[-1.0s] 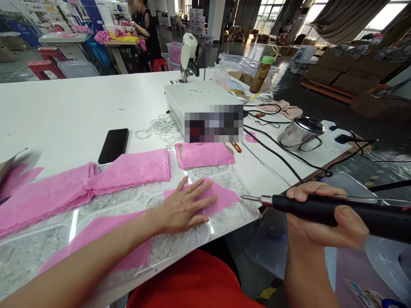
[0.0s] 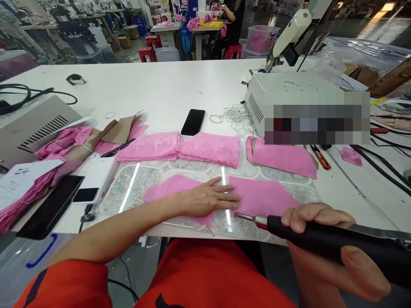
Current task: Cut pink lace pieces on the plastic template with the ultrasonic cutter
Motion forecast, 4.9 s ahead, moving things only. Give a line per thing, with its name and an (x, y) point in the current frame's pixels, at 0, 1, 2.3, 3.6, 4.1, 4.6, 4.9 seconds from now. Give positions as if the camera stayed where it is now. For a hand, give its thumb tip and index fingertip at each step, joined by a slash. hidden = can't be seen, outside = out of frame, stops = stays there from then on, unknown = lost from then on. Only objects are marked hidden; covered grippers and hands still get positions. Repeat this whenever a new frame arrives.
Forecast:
black handheld ultrasonic cutter: (344, 244) (305, 238) (286, 244) (261, 220) (229, 216) (195, 212) (174, 210)
pink lace piece: (177, 192) (181, 194) (187, 196) (197, 199) (207, 200) (204, 199) (204, 199)
left hand: (221, 203)/(240, 209) (195, 212)/(212, 210) (202, 241)/(216, 213) (160, 196)/(172, 190) (147, 203)/(166, 203) (138, 208)/(158, 210) (139, 207)/(157, 211)
right hand: (351, 251)/(323, 222) (330, 248)/(303, 222) (294, 255)/(270, 225) (263, 220)/(260, 206) unknown

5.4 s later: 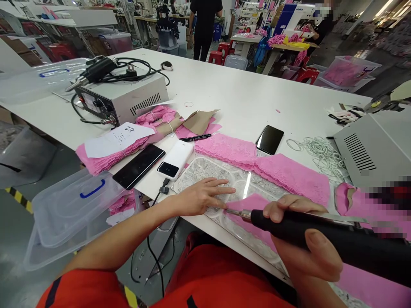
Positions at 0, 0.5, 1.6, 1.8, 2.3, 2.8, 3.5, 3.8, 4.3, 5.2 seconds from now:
black handheld ultrasonic cutter: (324, 236) (325, 237) (365, 231) outside outside outside (403, 222) (395, 222) (391, 220) (374, 220)
left hand: (207, 199)/(227, 209) (207, 198)/(226, 209) (207, 195)/(227, 206) (222, 200)/(240, 205) (251, 213)/(260, 209) (249, 213)/(260, 209) (249, 213)/(260, 210) (249, 213)/(260, 209) (249, 214)/(260, 210) (228, 224)/(239, 217)
right hand: (310, 229)/(294, 211) (305, 227)/(293, 215) (330, 216)/(321, 202) (397, 223)/(391, 208) (369, 203)/(364, 194) (376, 199)/(365, 189) (359, 201)/(354, 192) (354, 202)/(347, 192) (349, 200)/(340, 195) (339, 203)/(334, 197)

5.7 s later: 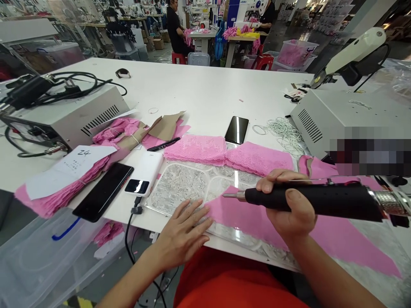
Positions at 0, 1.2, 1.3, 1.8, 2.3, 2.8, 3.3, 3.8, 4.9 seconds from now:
black handheld ultrasonic cutter: (315, 200) (292, 203) (293, 203) (399, 205) (375, 202) (374, 199) outside outside outside
left hand: (205, 234)/(213, 221) (205, 237)/(212, 222) (204, 236)/(212, 223) (214, 220)/(227, 214) (224, 221)/(237, 216) (224, 222)/(237, 217) (225, 222)/(238, 217) stops
right hand: (287, 190)/(281, 182) (268, 194)/(264, 190) (270, 194)/(264, 187) (359, 190)/(350, 182) (335, 189)/(327, 182) (337, 188)/(330, 184) (368, 198)/(356, 192) outside/(407, 200) (409, 205)/(395, 200)

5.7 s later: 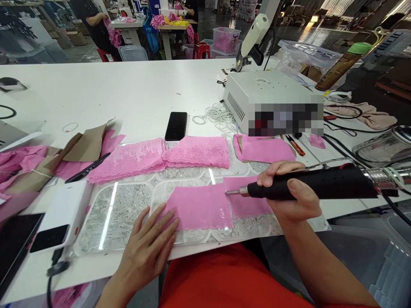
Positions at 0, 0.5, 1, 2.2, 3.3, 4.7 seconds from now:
black handheld ultrasonic cutter: (315, 184) (324, 199) (328, 202) (308, 164) (316, 172) (336, 161)
left hand: (170, 233)/(181, 222) (170, 233)/(183, 222) (169, 233)/(182, 222) (237, 231)/(242, 219) (234, 232)/(241, 222) (230, 209)/(234, 195)
right hand: (292, 181)/(281, 176) (310, 196)/(293, 186) (305, 203)/(290, 195) (281, 159)/(276, 158) (295, 172)/(285, 168) (309, 157)/(302, 154)

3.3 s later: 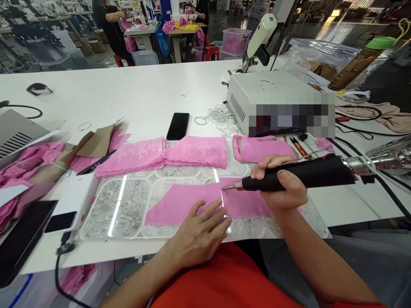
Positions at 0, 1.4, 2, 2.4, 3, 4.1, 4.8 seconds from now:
black handheld ultrasonic cutter: (302, 174) (327, 164) (340, 165) (352, 169) (404, 175) outside outside
left hand: (224, 231)/(232, 222) (223, 208)/(228, 195) (221, 206)/(228, 195) (221, 205)/(228, 195) (220, 205)/(230, 194) stops
right hand: (281, 173)/(273, 169) (300, 159)/(294, 155) (315, 159)/(306, 155) (324, 161)/(315, 159) (371, 164)/(358, 161) (385, 176)/(373, 171) (384, 178)/(373, 174)

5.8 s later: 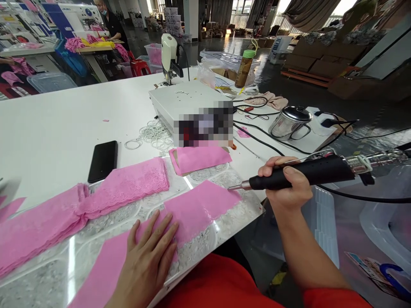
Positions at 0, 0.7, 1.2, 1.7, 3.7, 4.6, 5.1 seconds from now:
black handheld ultrasonic cutter: (305, 173) (303, 172) (322, 178) (333, 183) (277, 201) hidden hidden
pink lace piece: (200, 207) (200, 207) (200, 207) (200, 207) (155, 229) (139, 265) (139, 268)
left hand: (168, 243)/(179, 224) (168, 243)/(179, 223) (168, 243)/(179, 223) (169, 243)/(179, 223) (101, 246)/(105, 246) outside outside
right hand: (284, 170)/(278, 166) (284, 169)/(278, 166) (299, 174)/(293, 171) (309, 178)/(303, 174) (246, 239)/(246, 229) (168, 280)/(164, 285) (171, 286)/(164, 278)

